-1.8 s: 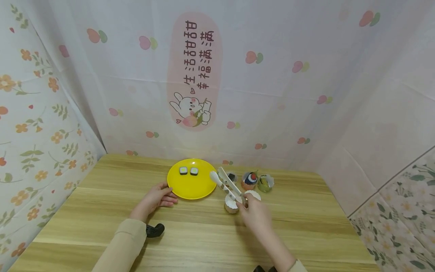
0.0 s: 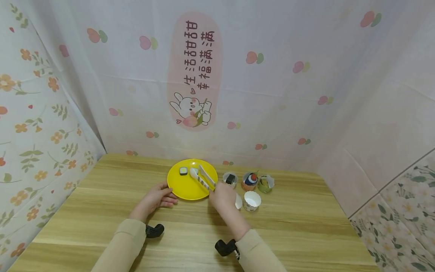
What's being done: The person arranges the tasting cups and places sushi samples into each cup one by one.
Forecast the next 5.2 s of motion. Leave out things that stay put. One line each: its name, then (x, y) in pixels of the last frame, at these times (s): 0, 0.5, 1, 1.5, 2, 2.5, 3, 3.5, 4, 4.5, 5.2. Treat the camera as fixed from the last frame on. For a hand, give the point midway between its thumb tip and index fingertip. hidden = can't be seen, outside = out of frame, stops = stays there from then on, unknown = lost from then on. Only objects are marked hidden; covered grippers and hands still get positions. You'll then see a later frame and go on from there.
white tongs with wooden handle: (205, 180) (202, 178) (203, 178) (203, 178) (205, 179) (206, 180) (208, 181) (210, 182) (213, 186) (217, 189) (225, 193)
sushi roll with green center: (194, 172) (194, 172) (197, 169) (197, 168) (198, 169) (199, 170) (200, 171) (201, 173) (203, 174) (207, 177) (213, 180)
right hand: (215, 192) (212, 192) (213, 191) (214, 191) (216, 192) (217, 192) (219, 192) (221, 195) (224, 198) (229, 203) (238, 208)

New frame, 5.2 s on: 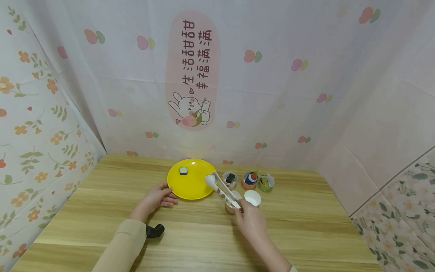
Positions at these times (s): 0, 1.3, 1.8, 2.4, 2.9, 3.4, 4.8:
white tongs with wooden handle: (225, 192) (243, 197) (252, 202) (254, 206) (254, 208) (253, 209) (251, 204)
sushi roll with green center: (213, 179) hidden hidden hidden (237, 200) (236, 200) (231, 203)
right hand: (238, 207) (260, 213) (271, 216) (274, 220) (274, 220) (273, 220) (270, 217)

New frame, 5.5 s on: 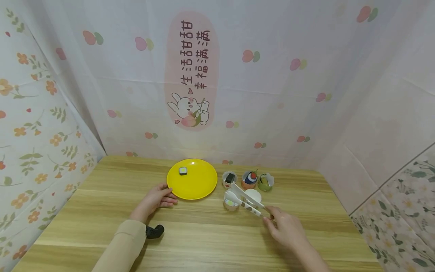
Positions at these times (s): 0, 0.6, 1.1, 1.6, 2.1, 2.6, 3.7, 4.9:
white tongs with wooden handle: (247, 201) (236, 193) (227, 187) (215, 183) (205, 179) (198, 178) (193, 177) (191, 177)
right hand: (267, 214) (253, 207) (241, 199) (229, 194) (218, 191) (210, 190) (203, 189) (201, 190)

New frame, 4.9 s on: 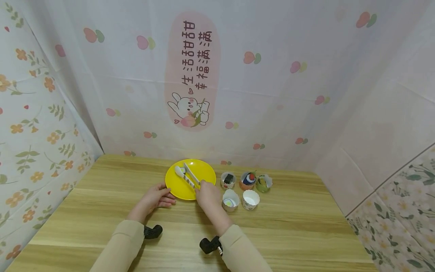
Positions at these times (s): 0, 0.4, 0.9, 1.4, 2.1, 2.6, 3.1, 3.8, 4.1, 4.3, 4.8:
white tongs with wooden handle: (190, 177) (191, 177) (193, 177) (195, 177) (197, 177) (198, 178) (201, 179) (209, 185) (214, 188) (217, 189) (226, 192)
sushi roll with yellow center: (182, 170) (183, 169) (185, 169) (187, 167) (188, 166) (189, 167) (192, 168) (198, 172) (203, 175) (205, 176) (215, 179)
right hand: (199, 191) (200, 192) (202, 192) (204, 191) (206, 190) (209, 193) (212, 196) (219, 199) (225, 205) (228, 206) (240, 208)

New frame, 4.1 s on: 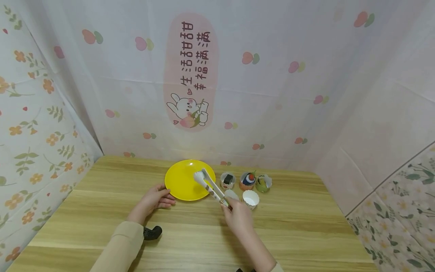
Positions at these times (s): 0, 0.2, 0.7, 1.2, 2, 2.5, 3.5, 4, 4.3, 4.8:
white tongs with wooden handle: (213, 188) (217, 190) (226, 193) (237, 195) (255, 201) (264, 208) stops
sushi roll with yellow center: (202, 175) (204, 177) (214, 179) hidden hidden hidden (252, 198) stops
right hand: (224, 206) (227, 207) (240, 208) (251, 213) (271, 219) (280, 225) stops

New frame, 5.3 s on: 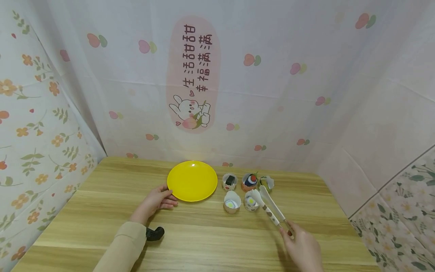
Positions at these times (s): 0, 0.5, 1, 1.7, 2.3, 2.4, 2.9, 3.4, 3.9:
white tongs with wooden handle: (273, 209) (279, 206) (287, 203) (293, 201) (294, 204) (294, 204) (296, 206) stops
right hand: (287, 227) (292, 225) (299, 222) (304, 219) (307, 221) stops

